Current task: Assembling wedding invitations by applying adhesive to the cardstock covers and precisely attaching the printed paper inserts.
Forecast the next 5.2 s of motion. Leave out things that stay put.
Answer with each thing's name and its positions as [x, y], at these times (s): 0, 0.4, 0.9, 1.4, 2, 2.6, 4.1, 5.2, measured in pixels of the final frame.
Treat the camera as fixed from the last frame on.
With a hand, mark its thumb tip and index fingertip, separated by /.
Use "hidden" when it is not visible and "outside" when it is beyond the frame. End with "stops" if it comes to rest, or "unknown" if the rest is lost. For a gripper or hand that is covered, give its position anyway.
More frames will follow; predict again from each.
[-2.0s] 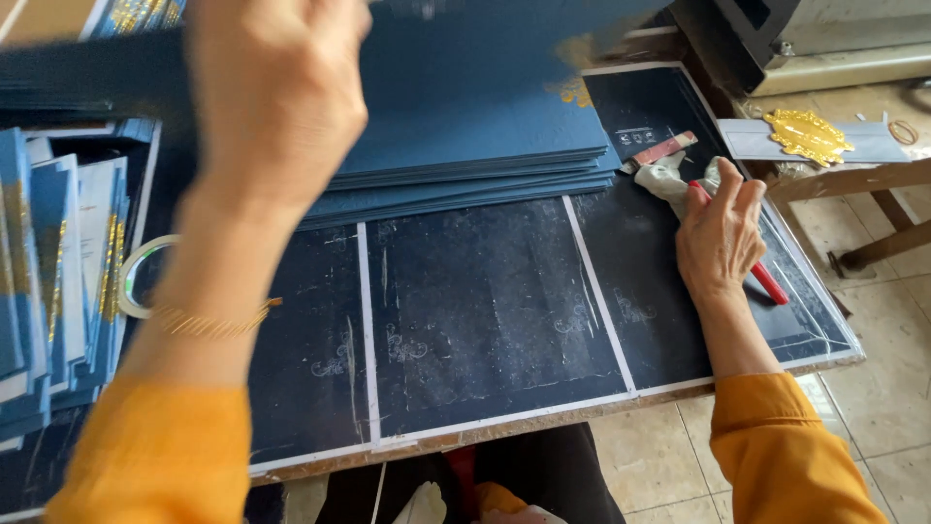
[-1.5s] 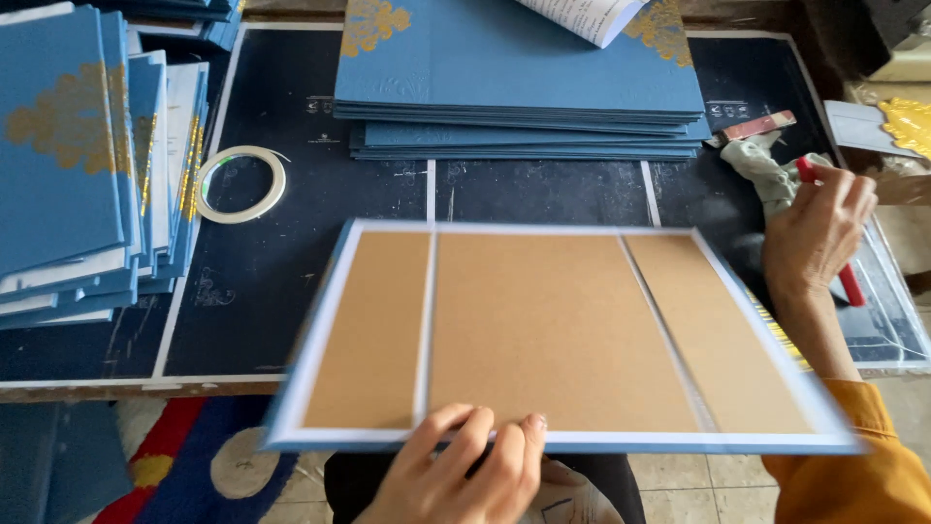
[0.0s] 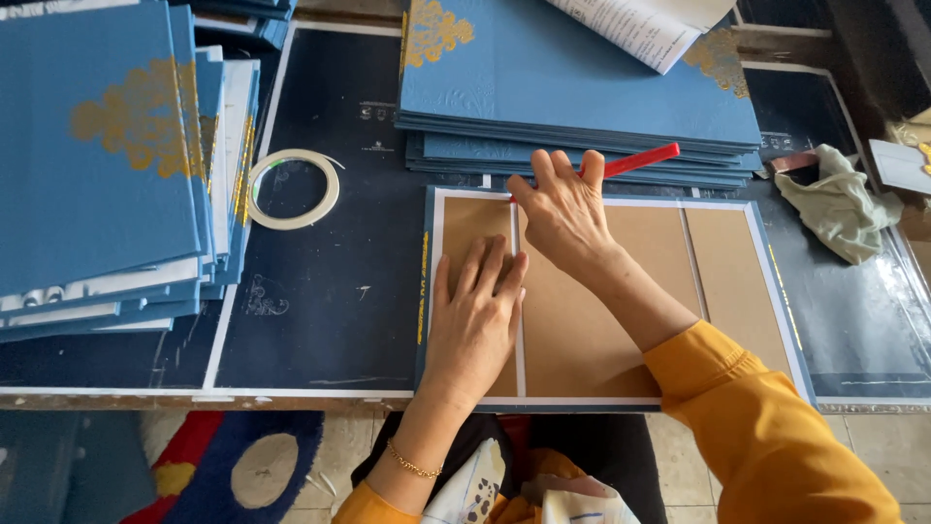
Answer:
white printed invitation insert: [640, 26] [640, 26] [640, 26] [640, 26] [640, 26] [640, 26] outside [576, 294]
red pen-shaped creasing tool: [604, 170] [638, 319] [747, 325] [770, 204] [779, 231] [833, 315] hidden [833, 388]
left hand: [520, 295]/[527, 259] [515, 279]/[521, 246] [497, 293]/[510, 258] [672, 339]/[664, 283] [671, 337]/[663, 284] [652, 157]/[672, 122] outside [384, 353]/[372, 355]
right hand: [535, 205]/[525, 196] [541, 351]/[544, 364] [662, 321]/[648, 316] [670, 205]/[687, 207] [677, 230]/[692, 229] [756, 275]/[764, 283] [905, 478]/outside [792, 386]/[811, 413]

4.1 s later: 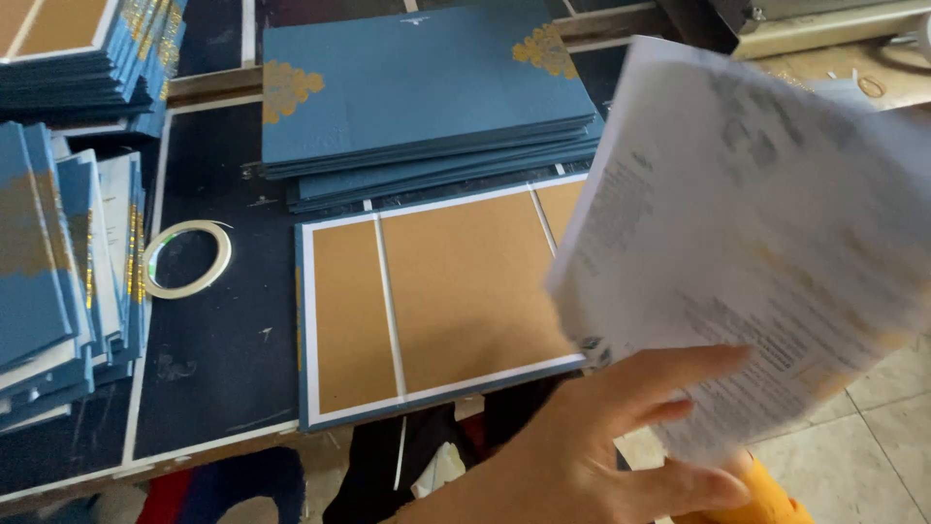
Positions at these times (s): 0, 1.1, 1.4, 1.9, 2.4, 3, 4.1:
white printed invitation insert: [735, 240] [455, 286] [464, 286] [462, 286] [459, 285] [474, 290] [472, 294]
red pen-shaped creasing tool: hidden [698, 309] [696, 308] [721, 290] [709, 295] [702, 296] [693, 308]
left hand: [673, 423]/[707, 336] [278, 387]/[267, 392] [290, 394]/[282, 396] [301, 391]/[285, 397] [301, 392]/[283, 398] [308, 299]/[300, 258] [322, 304]/[302, 261]
right hand: [702, 368]/[729, 334] [668, 317]/[686, 338] [670, 318]/[710, 333] [681, 301]/[687, 298] [678, 306]/[681, 313] [668, 312]/[708, 320] [666, 321]/[692, 330]

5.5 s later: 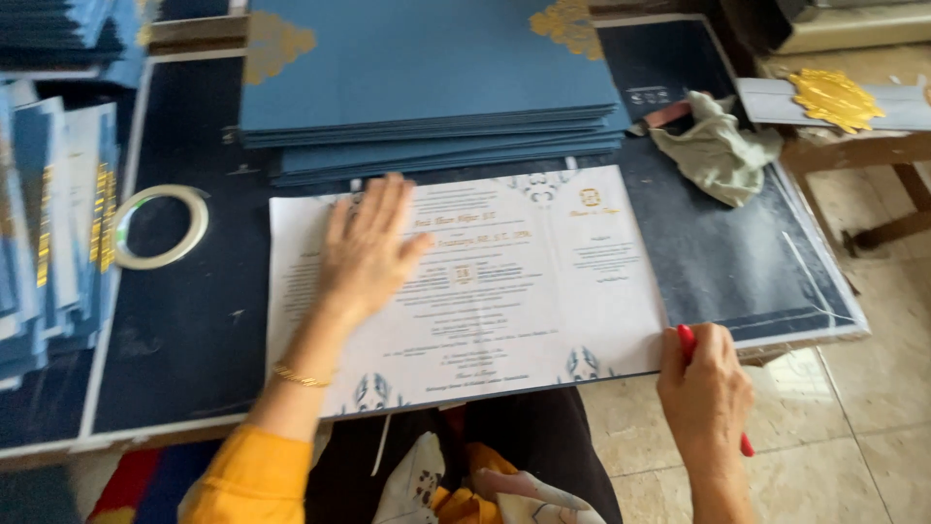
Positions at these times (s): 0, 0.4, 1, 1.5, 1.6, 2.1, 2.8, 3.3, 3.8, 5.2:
red pen-shaped creasing tool: [713, 390] [712, 385] [720, 396] [734, 290] [655, 329] [573, 261] [578, 265] [627, 421] [601, 359] [409, 336]
left hand: [435, 235]/[412, 182] [441, 295]/[396, 241] [384, 347]/[357, 286] [365, 350]/[320, 287] [389, 348]/[342, 288] [515, 368]/[539, 313] [516, 361]/[536, 311] [527, 357]/[535, 310] [512, 358]/[533, 312] [337, 327]/[293, 283]
right hand: [675, 333]/[690, 347] [676, 328]/[697, 350] [680, 334]/[700, 352] [755, 311]/[733, 276] [664, 336]/[655, 316] [546, 198]/[550, 202] [547, 201]/[554, 206] [594, 345]/[590, 328] [572, 281]/[577, 290] [389, 278]/[383, 249]

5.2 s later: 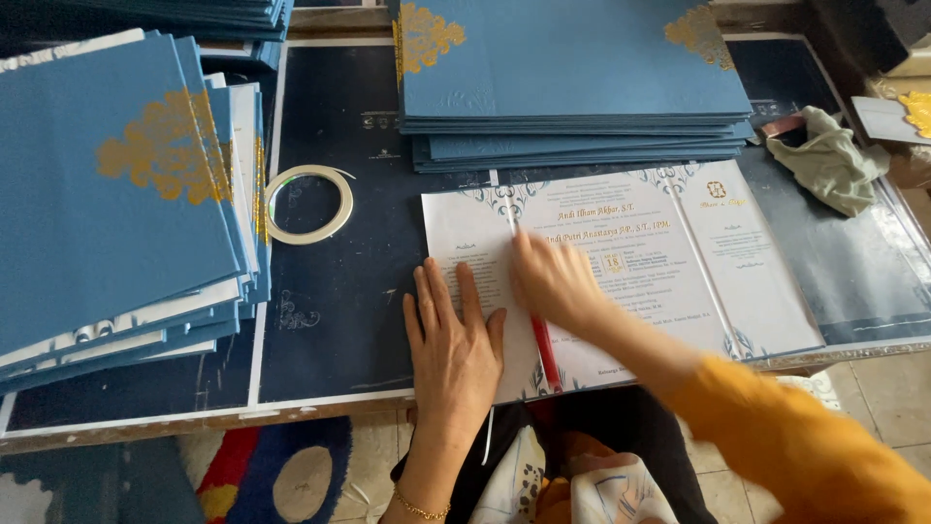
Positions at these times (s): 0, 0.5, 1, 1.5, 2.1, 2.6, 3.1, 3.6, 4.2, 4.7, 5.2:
red pen-shaped creasing tool: [538, 323] [571, 463] [553, 387] [809, 248] [829, 303] [782, 191] [815, 292] [824, 351] [743, 252] [713, 206] [740, 371]
pale green cloth: [831, 163] [831, 163] [831, 163] [831, 163] [772, 253] [724, 161] [750, 259] [756, 298] [692, 203] [666, 173] [676, 322]
left hand: [500, 308]/[461, 264] [498, 307]/[462, 261] [499, 305]/[463, 263] [496, 314]/[472, 260] [733, 367]/[731, 283] [708, 385]/[746, 296] [697, 388]/[746, 292] [714, 414]/[749, 335] [713, 387]/[684, 279] [669, 403]/[657, 308] [648, 388]/[602, 299]
right hand: [519, 267]/[516, 239] [548, 401]/[548, 368] [528, 313]/[531, 285] [818, 263]/[803, 244] [798, 292]/[798, 284] [726, 187]/[731, 181] [754, 282]/[748, 274] [753, 331]/[748, 317] [685, 236]/[683, 230] [654, 195]/[654, 196] [694, 356]/[666, 341]

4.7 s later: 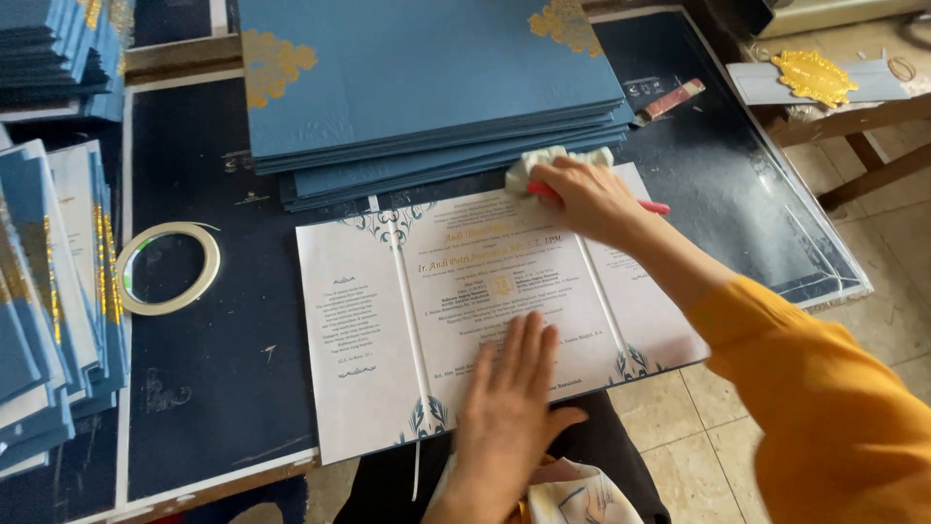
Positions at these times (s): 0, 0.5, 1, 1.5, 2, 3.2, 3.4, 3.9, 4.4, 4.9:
red pen-shaped creasing tool: [599, 198] [642, 366] [580, 313] [514, 190] [532, 296] [375, 371] [352, 228] [587, 198] [477, 379] [731, 111]
pale green cloth: [553, 169] [579, 322] [520, 269] [463, 172] [485, 277] [294, 392] [272, 233] [520, 157] [418, 345] [680, 134]
left hand: [579, 411]/[542, 321] [547, 405]/[482, 324] [544, 406]/[476, 330] [536, 410]/[473, 340] [527, 410]/[450, 348] [447, 432]/[427, 425] [455, 429]/[427, 403] [444, 433]/[419, 403] [448, 432]/[422, 406] [450, 431]/[436, 398]
right hand: [541, 195]/[543, 196] [601, 356]/[570, 347] [543, 309]/[517, 294] [465, 194]/[450, 184] [499, 295]/[460, 291] [328, 379]/[301, 399] [300, 251]/[283, 250] [545, 199]/[534, 169] [446, 369]/[405, 334] [672, 95]/[684, 102]

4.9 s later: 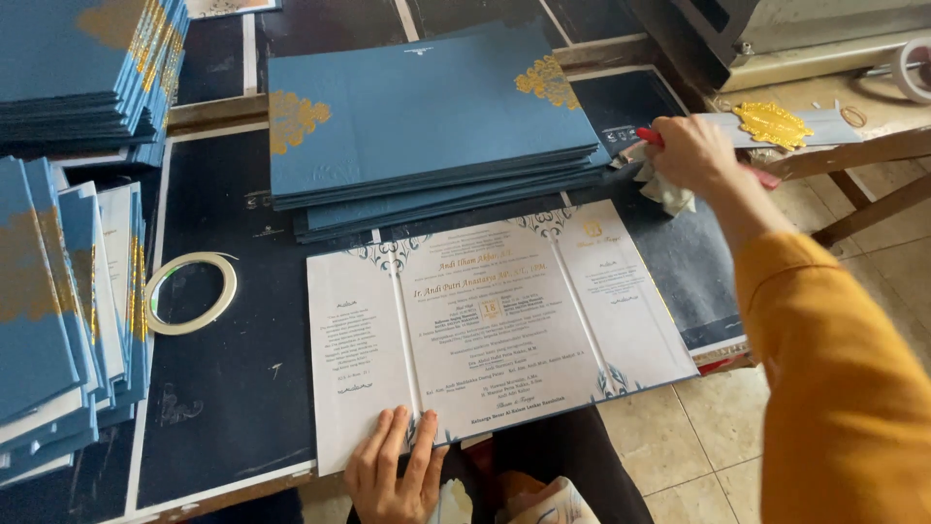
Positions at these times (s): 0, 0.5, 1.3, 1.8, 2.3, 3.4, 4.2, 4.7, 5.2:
red pen-shaped creasing tool: [707, 159] [690, 135] [845, 175] [556, 258] [664, 299] [657, 250] [631, 363] [665, 353] [455, 245]
pale green cloth: [662, 178] [632, 142] [819, 167] [493, 244] [599, 269] hidden [567, 316] [596, 321] [390, 261]
left hand: [445, 445]/[433, 413] [442, 446]/[430, 413] [444, 445]/[432, 414] [500, 455]/[494, 422] [530, 382]/[529, 337] [621, 410]/[599, 321] [388, 363]/[356, 314] [375, 371]/[344, 324] [367, 405]/[333, 356]
right hand: [654, 144]/[665, 150] [638, 121]/[650, 120] [724, 145]/[727, 144] [500, 253]/[504, 234] [605, 288]/[613, 277] [600, 253]/[599, 234] [573, 332]/[581, 309] [603, 337]/[610, 323] [411, 267]/[405, 253]

